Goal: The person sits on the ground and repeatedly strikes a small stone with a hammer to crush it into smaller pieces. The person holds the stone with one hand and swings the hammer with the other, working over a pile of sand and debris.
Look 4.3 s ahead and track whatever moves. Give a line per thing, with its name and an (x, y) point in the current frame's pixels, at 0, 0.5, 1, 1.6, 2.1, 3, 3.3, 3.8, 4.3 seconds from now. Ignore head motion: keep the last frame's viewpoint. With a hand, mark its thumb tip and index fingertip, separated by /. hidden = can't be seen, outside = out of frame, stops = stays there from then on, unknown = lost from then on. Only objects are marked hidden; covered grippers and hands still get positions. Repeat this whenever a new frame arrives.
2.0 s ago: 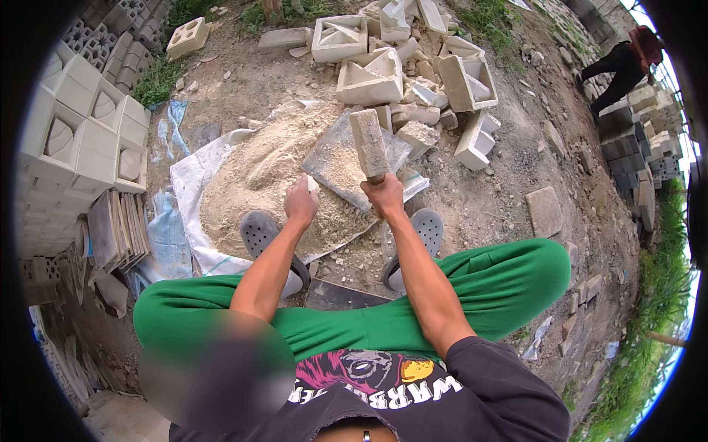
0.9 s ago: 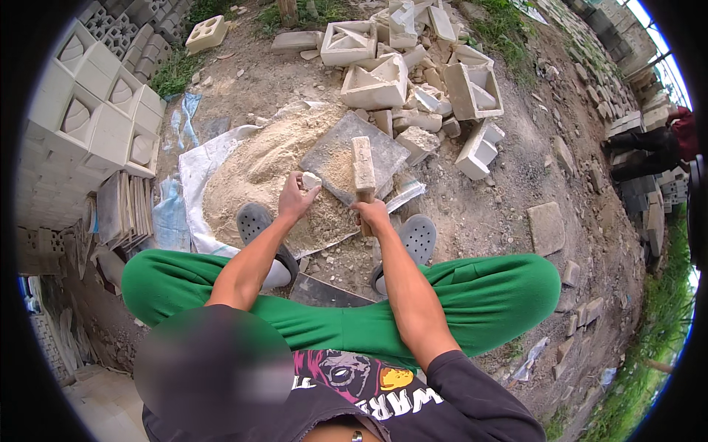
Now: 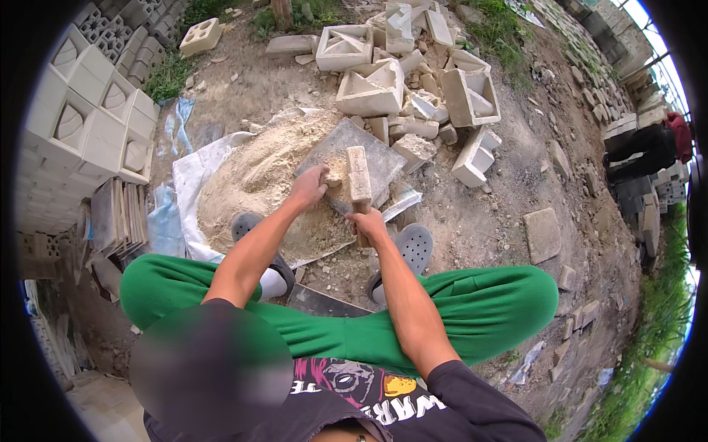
wooden mallet: (358, 177) (361, 177) (365, 177) (368, 146) (371, 133) (354, 171) (365, 128) (355, 149) (351, 169)
right hand: (347, 216)/(353, 219) (349, 216)/(356, 218) (356, 215)/(361, 218) (346, 185)/(355, 191) (351, 180)/(358, 187) (352, 205)/(358, 209) (354, 177)/(360, 182) (347, 192)/(355, 196) (346, 207)/(352, 211)

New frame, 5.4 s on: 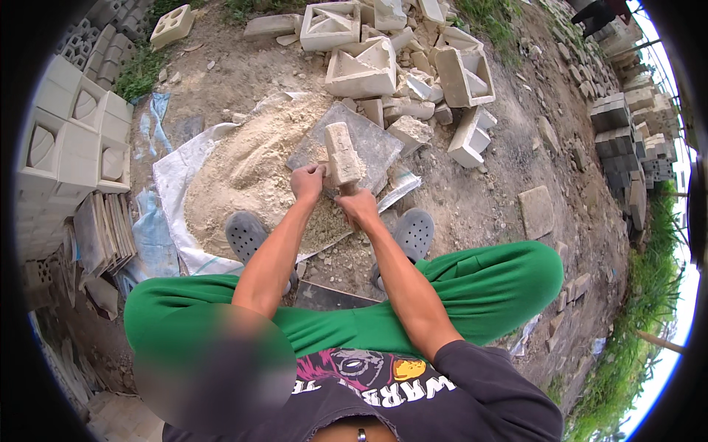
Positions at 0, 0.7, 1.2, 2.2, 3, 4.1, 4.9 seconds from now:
wooden mallet: (344, 156) (348, 163) (345, 147) (357, 152) (369, 159) (352, 161) (363, 177)
small pale stone: (324, 170) (324, 172) (326, 170) (320, 168) (313, 166) (291, 176) (290, 186)
left hand: (323, 167)/(320, 168) (321, 168)/(317, 167) (322, 167)/(316, 165) (315, 163)/(311, 165) (333, 184)/(331, 181) (299, 177)/(286, 167) (316, 168)/(318, 160)
right hand: (341, 193)/(349, 197) (342, 201)/(350, 206) (345, 189)/(351, 191) (352, 197)/(358, 201) (360, 200)/(363, 205) (351, 202)/(358, 208) (361, 217)/(367, 221)

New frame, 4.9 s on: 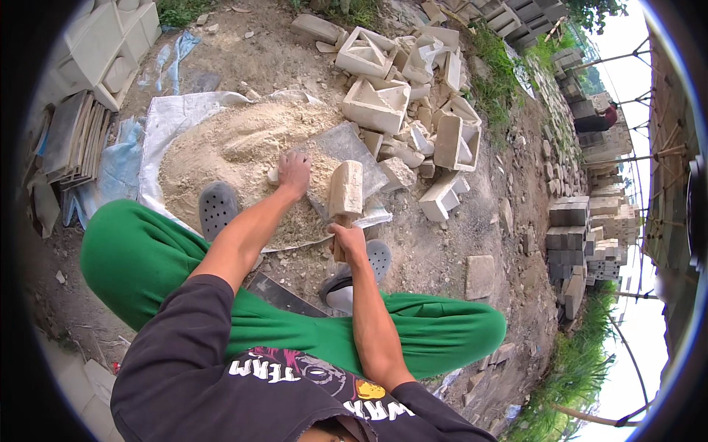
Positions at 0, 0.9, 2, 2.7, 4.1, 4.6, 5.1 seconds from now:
wooden mallet: (345, 192) (366, 150) (351, 176) (370, 142) (363, 178) (362, 178) (371, 151)
small pale stone: (273, 175) hidden (284, 169) (320, 165) (317, 168) (330, 172) (312, 164)
left hand: (305, 168)/(308, 162) (295, 172)/(291, 155) (289, 176)/(286, 161) (317, 163)/(312, 159) (322, 147)/(322, 137) (329, 170)/(334, 168) (315, 172)/(313, 160)
right hand: (331, 228)/(335, 233) (338, 192)/(341, 200) (334, 209)/(336, 218) (348, 186)/(352, 190) (338, 207)/(338, 215) (337, 206)/(336, 212) (344, 190)/(345, 196)

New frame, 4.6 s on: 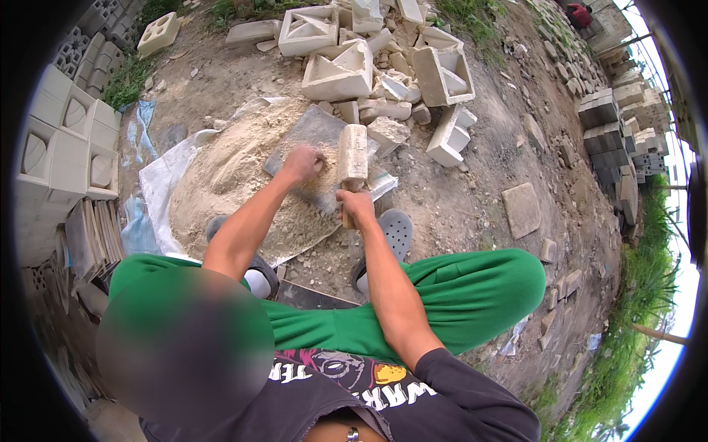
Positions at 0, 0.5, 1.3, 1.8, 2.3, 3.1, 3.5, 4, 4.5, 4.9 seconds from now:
wooden mallet: (353, 157) (345, 129) (326, 163) (354, 151) (351, 156) (326, 157) (318, 177) (353, 164) (349, 163) (358, 159)
small pale stone: (321, 164) (299, 164) (274, 184) (269, 181) (264, 179) (269, 177) (269, 175) (273, 181) (276, 184) (262, 192)
left hand: (318, 163)/(323, 158) (304, 171)/(298, 160) (280, 189)/(271, 177) (304, 182)/(295, 163) (308, 175)/(306, 155) (279, 177)/(261, 163) (278, 177)/(261, 162) (281, 182)/(269, 174) (287, 188)/(277, 184) (317, 184)/(324, 196)
right hand: (338, 195)/(341, 200) (333, 179)/(338, 184) (333, 204)/(342, 210) (342, 192)/(345, 199) (340, 196)/(343, 202) (327, 201)/(338, 202) (326, 217)/(335, 216) (340, 202)/(347, 206) (334, 200)/(338, 207) (343, 192)/(345, 197)

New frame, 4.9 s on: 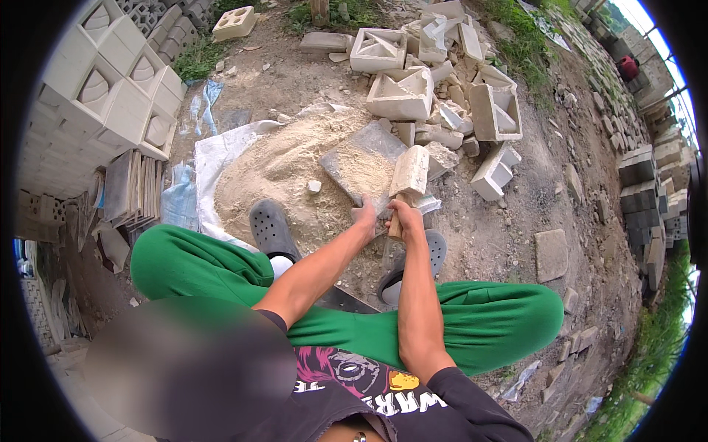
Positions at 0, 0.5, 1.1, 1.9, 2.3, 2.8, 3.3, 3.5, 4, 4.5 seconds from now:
wooden mallet: (409, 176) (437, 167) (351, 157) (325, 169) (319, 174) (354, 148) (436, 175) (435, 179) (403, 185) (399, 185)
square gray tile: (368, 168) (361, 164) (292, 154) (288, 152) (287, 147) (286, 145) (362, 153) (375, 174) stops
left hand: (365, 192)/(369, 206) (354, 183)/(358, 189) (278, 167)/(283, 173) (271, 168)/(275, 169) (271, 165)/(274, 166) (265, 163)/(264, 165) (344, 180)/(322, 169) (365, 207)/(347, 197) (321, 192)/(310, 182) (322, 176)/(314, 167)
right hand: (390, 203)/(390, 208) (413, 188)/(413, 195) (336, 200)/(340, 200) (319, 211)/(325, 208) (318, 213)/(323, 212) (336, 193)/(340, 198) (405, 194)/(405, 199) (407, 204)/(407, 207) (383, 215)/(385, 224) (380, 218)/(384, 224)

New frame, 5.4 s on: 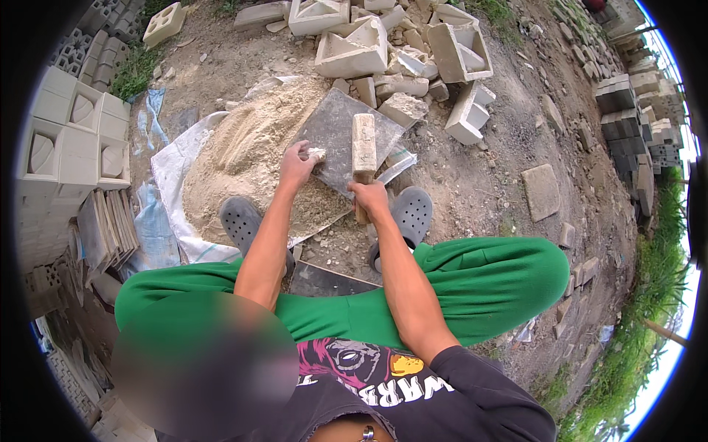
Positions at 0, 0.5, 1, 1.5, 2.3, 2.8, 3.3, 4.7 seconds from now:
wooden mallet: (364, 147) (359, 139) (343, 135) (362, 112) (344, 140) (358, 108) (353, 106) (383, 137)
left hand: (320, 157)/(308, 146) (322, 151)/(318, 152) (326, 151)/(326, 155) (326, 152)/(323, 155) (325, 151)/(322, 153) (325, 151)/(321, 153) (324, 150)/(322, 152) (318, 149)/(308, 145)
right hand: (351, 186)/(356, 192) (343, 175)/(355, 184) (340, 168)/(348, 170) (343, 155)/(351, 154) (340, 173)/(347, 177) (344, 153)/(351, 153) (341, 153)/(350, 157) (372, 171)/(382, 177)

